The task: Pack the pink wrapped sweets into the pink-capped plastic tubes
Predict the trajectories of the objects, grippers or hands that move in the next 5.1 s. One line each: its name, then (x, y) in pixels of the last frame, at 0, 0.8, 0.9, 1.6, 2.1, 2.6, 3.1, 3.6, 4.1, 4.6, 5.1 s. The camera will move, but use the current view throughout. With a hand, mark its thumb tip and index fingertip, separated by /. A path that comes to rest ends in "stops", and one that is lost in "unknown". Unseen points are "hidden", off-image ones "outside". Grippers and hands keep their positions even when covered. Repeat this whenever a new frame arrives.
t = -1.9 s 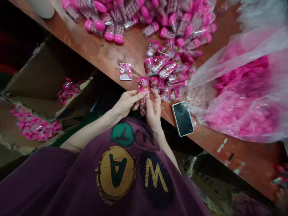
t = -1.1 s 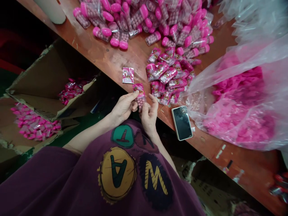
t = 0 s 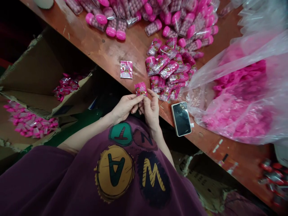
pink-capped tube of sweets: hidden hidden hidden (160, 36) (144, 73) (147, 81) (148, 86) (144, 92) (140, 91) (138, 94) (141, 95)
pink printed plastic sleeve: hidden hidden hidden (128, 69) (129, 70) (130, 78) (132, 84) (131, 89) (123, 82) (122, 81) (125, 82)
left hand: (146, 96)/(144, 104) (129, 76)/(133, 75) (128, 73)/(133, 71) (127, 81)/(133, 73) (132, 84)/(135, 79) (132, 81)/(126, 90) (136, 83)/(129, 93) (136, 92)/(129, 97) (128, 78)/(121, 87) (125, 77)/(122, 84) (129, 79)/(125, 86)
right hand: (146, 97)/(146, 90) (196, 46)/(198, 41) (190, 32)/(185, 33) (154, 35)/(154, 31) (135, 70)/(141, 72) (135, 84)/(141, 75) (137, 88)/(143, 80) (136, 92)/(139, 87) (139, 90)/(137, 80) (136, 93)/(142, 85) (142, 91)/(144, 86)

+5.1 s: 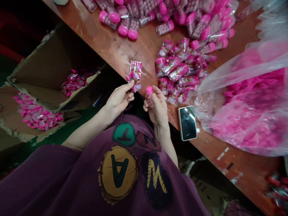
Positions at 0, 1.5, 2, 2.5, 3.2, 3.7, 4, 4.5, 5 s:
pink-capped tube of sweets: (149, 96) (144, 99) (147, 100) (145, 98) (142, 95) (144, 96) (141, 92) hidden hidden
pink printed plastic sleeve: (134, 82) (137, 83) (142, 85) (140, 86) (140, 87) (143, 91) (141, 91) hidden hidden
left hand: (138, 79)/(133, 86) (146, 81)/(142, 94) (151, 92)/(144, 99) (149, 92)/(142, 98) (148, 90)/(142, 98) (150, 98)/(144, 104) (148, 91)/(143, 100) (130, 74)/(131, 81) (128, 72)/(127, 81)
right hand: (151, 92)/(153, 87) (148, 93)/(147, 89) (150, 93)/(146, 88) (148, 96)/(147, 88) (143, 98)/(147, 89) (148, 96)/(144, 89) (143, 97)/(144, 91) (160, 69)/(180, 53) (133, 83)/(131, 79)

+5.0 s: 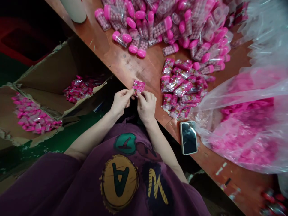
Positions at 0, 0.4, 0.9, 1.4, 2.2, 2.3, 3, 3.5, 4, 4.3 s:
pink-capped tube of sweets: hidden hidden hidden hidden (156, 79) (156, 85) (159, 105) (162, 108) (163, 109) (155, 111)
pink printed plastic sleeve: (139, 87) (141, 89) (145, 87) (130, 75) (130, 79) (136, 83) (146, 90) (149, 93) (147, 95) (148, 96)
left hand: (136, 88)/(134, 95) (143, 93)/(140, 99) (151, 93)/(144, 98) (133, 74)/(125, 84) (134, 77)/(129, 86) (140, 81)/(134, 89) (149, 89)/(142, 98) (153, 94)/(144, 101) (150, 93)/(142, 102) (151, 94)/(144, 103)
right hand: (138, 97)/(136, 92) (144, 102)/(141, 95) (151, 92)/(155, 87) (151, 50)/(145, 43) (148, 77)/(151, 79) (148, 83)/(151, 86) (163, 103)/(159, 103) (163, 105)/(162, 106) (168, 105)/(162, 106) (158, 108)/(155, 108)

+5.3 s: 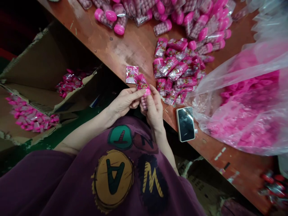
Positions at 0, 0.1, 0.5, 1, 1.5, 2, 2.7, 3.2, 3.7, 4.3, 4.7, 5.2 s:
pink-capped tube of sweets: (145, 99) (144, 98) (143, 93) (141, 88) (139, 88) (140, 91) hidden hidden hidden hidden hidden hidden
pink printed plastic sleeve: (142, 83) (141, 83) (136, 81) (135, 73) (136, 82) (139, 86) hidden hidden hidden hidden hidden hidden
pink-capped tube of sweets: (162, 28) (162, 28) (162, 28) (162, 28) (162, 28) (162, 28) (162, 28) (160, 50) (158, 76) (154, 79) (160, 84) (162, 91)
pink printed plastic sleeve: hidden hidden hidden hidden hidden (133, 74) (133, 74) (135, 72) (141, 73) (143, 79) (140, 79) (144, 85)
left hand: (149, 88)/(142, 96) (149, 88)/(141, 96) (145, 84)/(139, 94) (143, 76)/(139, 88) (142, 87)/(137, 92) (144, 90)/(140, 97) (134, 84)/(139, 76) (136, 81)/(140, 80) (143, 87)/(146, 83) (140, 84)/(132, 89) (140, 80)/(135, 87) (149, 89)/(142, 95)
right hand: (148, 94)/(148, 85) (150, 93)/(148, 86) (146, 93)/(146, 86) (142, 90)/(146, 82) (143, 92)/(144, 84) (143, 92)/(142, 86) (182, 38)/(183, 35) (160, 29)/(165, 15) (149, 74)/(154, 74) (148, 79)/(149, 75) (149, 80)/(150, 78) (149, 88)/(152, 86)

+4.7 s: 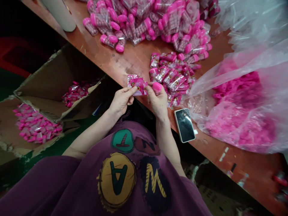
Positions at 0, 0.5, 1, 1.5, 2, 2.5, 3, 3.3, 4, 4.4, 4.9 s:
pink-capped tube of sweets: (157, 89) (159, 96) (158, 95) (148, 102) (145, 104) (143, 104) (142, 100) (140, 98) (140, 99) (141, 98) hidden
pink printed plastic sleeve: (140, 86) (143, 91) (139, 93) (139, 94) (139, 94) (138, 92) (138, 87) (136, 84) (136, 88) (141, 93) hidden
left hand: (139, 87)/(135, 93) (148, 94)/(142, 99) (142, 92)/(138, 97) (140, 88)/(136, 96) (140, 87)/(135, 96) (145, 93)/(140, 100) (145, 93)/(140, 98) (143, 92)/(139, 97) (144, 91)/(139, 98) (147, 98)/(143, 105) (142, 89)/(143, 88)
right hand: (147, 86)/(148, 85) (148, 93)/(150, 91) (151, 92)/(155, 90) (145, 99)/(146, 100) (143, 99)/(144, 97) (141, 102)/(144, 93) (142, 104)/(144, 95) (139, 104)/(143, 91) (138, 104)/(143, 91) (144, 101)/(144, 90) unknown

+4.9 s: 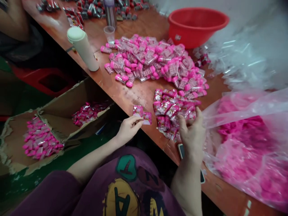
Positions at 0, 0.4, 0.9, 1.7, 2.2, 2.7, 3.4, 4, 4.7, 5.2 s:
pink-capped tube of sweets: hidden hidden (146, 82) (155, 125) (156, 125) (153, 123) (155, 134) (148, 132) (146, 132) (149, 131)
pink printed plastic sleeve: (147, 118) (147, 118) (147, 118) (144, 120) (145, 121) (143, 119) (141, 121) (141, 121) (145, 122) (146, 122)
left hand: (144, 122)/(145, 120) (135, 122)/(141, 116) (136, 120)/(140, 114) (141, 127)/(143, 123) (148, 123)/(143, 127) (146, 119)/(140, 124) (141, 117)/(136, 123) (146, 121)/(141, 129) (151, 128)/(147, 131) (151, 126)/(148, 133)

